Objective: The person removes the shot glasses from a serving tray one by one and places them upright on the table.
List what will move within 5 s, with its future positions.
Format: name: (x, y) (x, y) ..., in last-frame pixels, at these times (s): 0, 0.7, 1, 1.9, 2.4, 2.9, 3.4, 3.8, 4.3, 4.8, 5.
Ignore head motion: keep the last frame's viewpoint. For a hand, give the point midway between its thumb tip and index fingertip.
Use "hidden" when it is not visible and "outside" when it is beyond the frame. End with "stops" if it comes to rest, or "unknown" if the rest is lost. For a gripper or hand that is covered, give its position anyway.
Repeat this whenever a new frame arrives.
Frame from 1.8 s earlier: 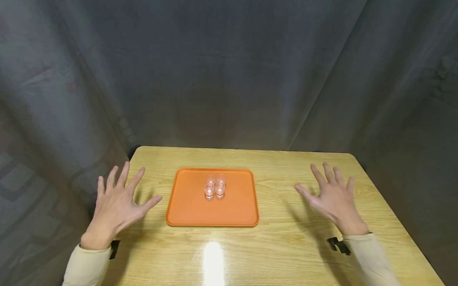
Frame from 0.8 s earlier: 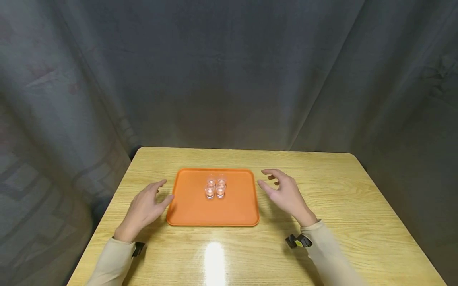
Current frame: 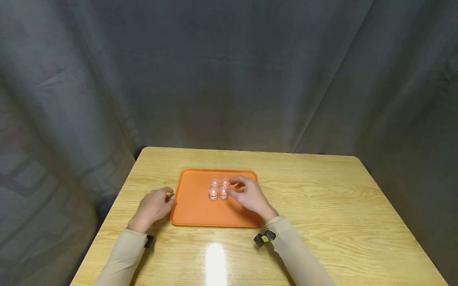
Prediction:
clear shot glass: (223, 192) (223, 192) (223, 192) (225, 192) (229, 191) (235, 188) (243, 185) (255, 183) (270, 181) (287, 180) (294, 180)
right hand: (229, 188) (224, 191) (224, 192) (226, 191) (229, 188) (236, 186) (246, 182) (257, 180) (274, 178) (294, 176) (301, 175)

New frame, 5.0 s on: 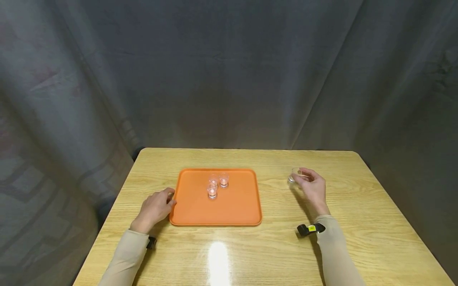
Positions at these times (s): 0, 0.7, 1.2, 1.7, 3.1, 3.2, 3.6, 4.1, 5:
clear shot glass: (293, 177) (308, 178) (309, 180) (309, 180) hidden hidden (310, 180) stops
right hand: (300, 172) (316, 174) (317, 176) (317, 176) (294, 164) (290, 164) (273, 165) (253, 170) (229, 178)

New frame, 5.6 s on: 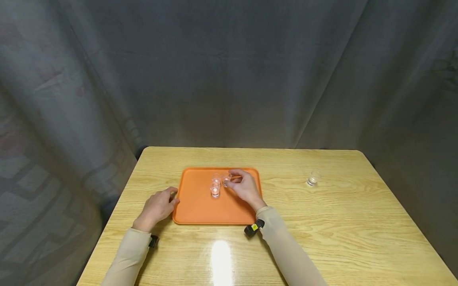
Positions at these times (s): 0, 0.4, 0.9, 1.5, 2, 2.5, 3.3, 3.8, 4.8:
clear shot glass: (227, 181) (227, 181) (227, 181) (234, 179) (242, 175) (250, 173) (268, 173) (281, 175) (298, 179)
right hand: (228, 178) (228, 178) (229, 178) (235, 176) (245, 172) (253, 169) (272, 169) (287, 173) (304, 176)

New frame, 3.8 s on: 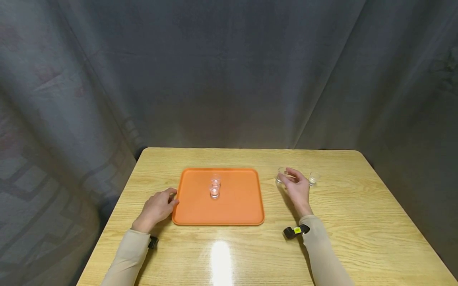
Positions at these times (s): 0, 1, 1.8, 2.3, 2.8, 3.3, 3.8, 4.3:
clear shot glass: (281, 176) (297, 179) stops
right hand: (286, 173) (303, 176) (304, 176) (305, 176) (303, 171) (283, 169) (259, 168) (241, 175)

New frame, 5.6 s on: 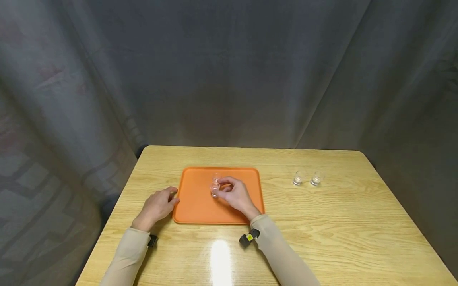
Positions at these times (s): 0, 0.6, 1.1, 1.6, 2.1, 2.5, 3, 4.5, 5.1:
clear shot glass: (215, 191) (215, 190) (215, 190) (216, 190) (222, 189) (228, 187) (238, 185) (279, 186) (301, 187)
right hand: (216, 189) (216, 190) (217, 190) (218, 190) (224, 187) (230, 184) (240, 182) (286, 184) (309, 184)

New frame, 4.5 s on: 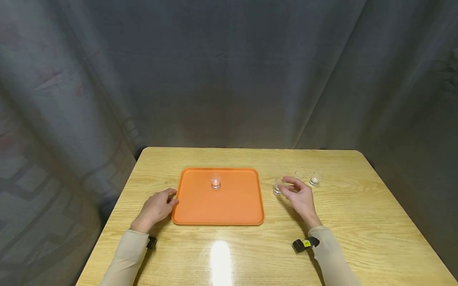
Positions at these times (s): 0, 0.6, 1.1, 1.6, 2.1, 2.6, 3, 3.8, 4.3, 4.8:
clear shot glass: (278, 186) (300, 187) (312, 188) stops
right hand: (285, 184) (308, 185) (320, 185) (320, 185) (320, 185) (327, 181) (320, 177) (287, 172) (260, 173) (236, 177)

